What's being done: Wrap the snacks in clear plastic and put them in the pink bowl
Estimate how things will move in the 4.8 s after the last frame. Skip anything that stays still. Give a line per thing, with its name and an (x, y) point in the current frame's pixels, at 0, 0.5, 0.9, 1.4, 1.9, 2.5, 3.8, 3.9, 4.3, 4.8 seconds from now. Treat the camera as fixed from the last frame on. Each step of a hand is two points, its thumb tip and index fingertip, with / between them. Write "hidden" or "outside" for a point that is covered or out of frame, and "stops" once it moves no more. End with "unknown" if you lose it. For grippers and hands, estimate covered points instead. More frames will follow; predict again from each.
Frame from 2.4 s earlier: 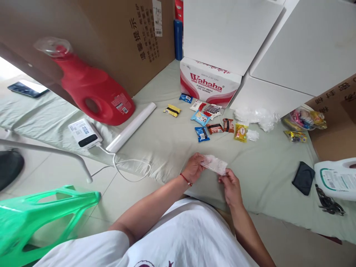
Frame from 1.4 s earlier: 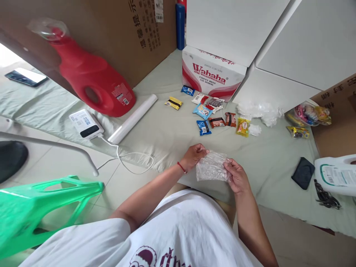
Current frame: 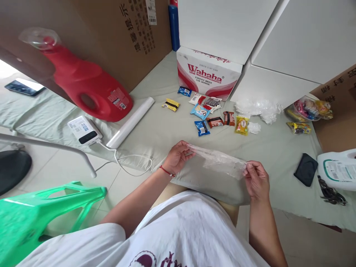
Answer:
clear plastic wrap sheet: (220, 161) (208, 160) (207, 157) (209, 156) (203, 158) (195, 159) (202, 158) (197, 161) (208, 157) (214, 156)
left hand: (191, 147)/(187, 147) (187, 149)/(184, 149) (185, 145)/(178, 142) (208, 158)/(203, 160) (196, 154)/(193, 154) (195, 147)/(182, 151) (194, 170)/(185, 168) (189, 166)/(176, 158) (192, 138)/(190, 147) (188, 144)/(189, 144)
right hand: (248, 164)/(247, 165) (237, 161)/(237, 160) (222, 159)/(221, 161) (225, 163)/(224, 166) (218, 172)/(217, 163) (207, 169)/(207, 157) (209, 154)/(208, 151) (208, 156)/(207, 152) (224, 154)/(222, 155) (230, 155)/(231, 158)

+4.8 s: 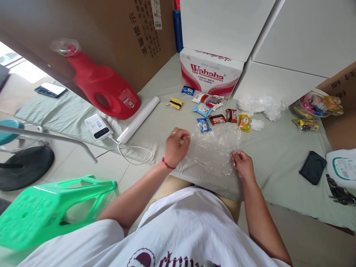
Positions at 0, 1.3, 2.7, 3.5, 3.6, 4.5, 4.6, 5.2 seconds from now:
clear plastic wrap sheet: (214, 151) (219, 160) (213, 161) stops
orange-brown snack packet: (217, 119) (217, 119) (217, 120) (214, 154) stops
dark red-brown snack packet: (231, 116) (231, 116) (231, 116) (230, 114) (231, 116) (213, 152) stops
left hand: (190, 139)/(191, 139) (218, 152)/(216, 152) (203, 140)/(205, 132) (202, 139)/(205, 131) (202, 139)/(205, 131) (203, 140)/(204, 131) (202, 140)/(204, 131) (196, 141)/(197, 130)
right hand: (232, 151)/(233, 155) (246, 156)/(245, 154) (219, 124)/(217, 113) (226, 122)/(232, 120) (227, 114)/(235, 114) (213, 157)/(211, 146) (213, 158)/(211, 147) (222, 170)/(225, 155)

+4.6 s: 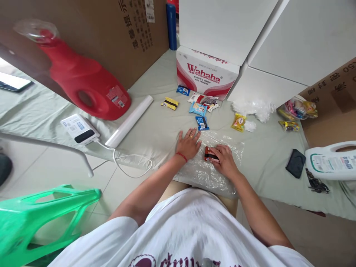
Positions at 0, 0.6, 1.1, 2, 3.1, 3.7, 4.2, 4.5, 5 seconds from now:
clear plastic wrap sheet: (211, 163) (211, 163) (211, 161) (216, 151) (208, 150) (208, 152) (215, 154) (218, 158) (227, 159)
dark red-brown snack packet: (212, 154) (213, 153) (213, 153) (213, 153) (211, 152) (210, 152) (214, 154) (218, 156) (222, 156)
left hand: (200, 141)/(201, 132) (195, 143)/(195, 132) (182, 167)/(184, 168) (198, 149)/(203, 148) (207, 146)/(202, 138) (204, 145)/(198, 143) (211, 151)/(212, 158) (210, 154)/(205, 147) (226, 161)/(225, 159)
right hand: (211, 159)/(209, 148) (222, 170)/(224, 155) (231, 179)/(225, 177) (230, 142)/(230, 134) (211, 163)/(203, 156) (214, 162)/(204, 157) unknown

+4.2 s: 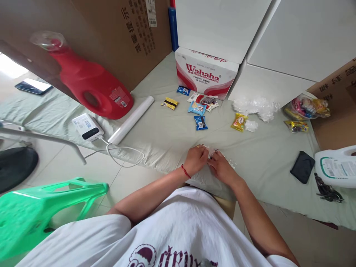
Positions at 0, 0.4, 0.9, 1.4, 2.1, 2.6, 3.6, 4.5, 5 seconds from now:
clear plastic wrap sheet: (211, 154) (216, 158) (224, 159) (222, 158) (264, 129) (285, 115) (284, 117) stops
dark red-brown snack packet: (211, 154) (215, 156) (218, 157) (222, 158) (264, 129) (285, 114) (284, 117) stops
left hand: (207, 150)/(208, 158) (207, 154)/(202, 146) (222, 162)/(222, 160) (208, 172)/(218, 167) (179, 159)/(183, 158) (179, 159)/(183, 158) (179, 161)/(183, 161) (205, 162)/(202, 160) (204, 161)/(203, 163)

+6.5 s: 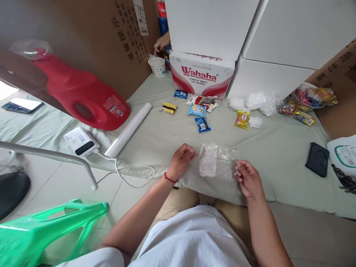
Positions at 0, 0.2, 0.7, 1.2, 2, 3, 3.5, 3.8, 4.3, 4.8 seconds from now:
clear plastic wrap sheet: (217, 161) (221, 161) (221, 159) (210, 157) (214, 165) (205, 167) (214, 170) (203, 149) (199, 144) (193, 148)
left hand: (194, 149)/(193, 153) (193, 146)/(190, 152) (207, 150)/(203, 153) (193, 149)/(187, 152) (183, 163)/(187, 165) (184, 133)/(182, 141) (216, 150)/(208, 154) (186, 134)/(184, 138) (179, 148)/(177, 136) (179, 143)/(183, 142)
right hand: (237, 163)/(238, 164) (242, 163)/(242, 164) (242, 164)/(243, 165) (243, 160)/(245, 161) (250, 161)/(251, 150) (237, 174)/(227, 171) (224, 171)/(215, 170) (236, 167)/(227, 166) (248, 155)/(243, 149) (209, 167)/(201, 170)

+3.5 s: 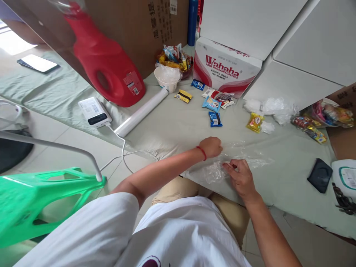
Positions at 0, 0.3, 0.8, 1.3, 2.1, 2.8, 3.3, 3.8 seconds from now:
clear plastic wrap sheet: (228, 163) (222, 143) (216, 138) (212, 141) (228, 161) (220, 160) (213, 153) (213, 153)
dark blue snack packet: (215, 119) (215, 119) (215, 119) (215, 119) (215, 119) (215, 119) (213, 121) (241, 112)
left hand: (225, 146)/(217, 149) (198, 125)/(195, 129) (189, 137)/(189, 125) (190, 132)/(193, 132) (213, 145)/(216, 138) (213, 141)/(215, 134) (209, 140)/(208, 129) (208, 133)/(207, 125)
right hand: (231, 168)/(222, 165) (242, 166)/(234, 164) (258, 157)/(253, 150) (216, 161)/(208, 163) (246, 185)/(235, 189) (221, 159)/(217, 149) (212, 116)/(220, 116) (236, 114)/(236, 98)

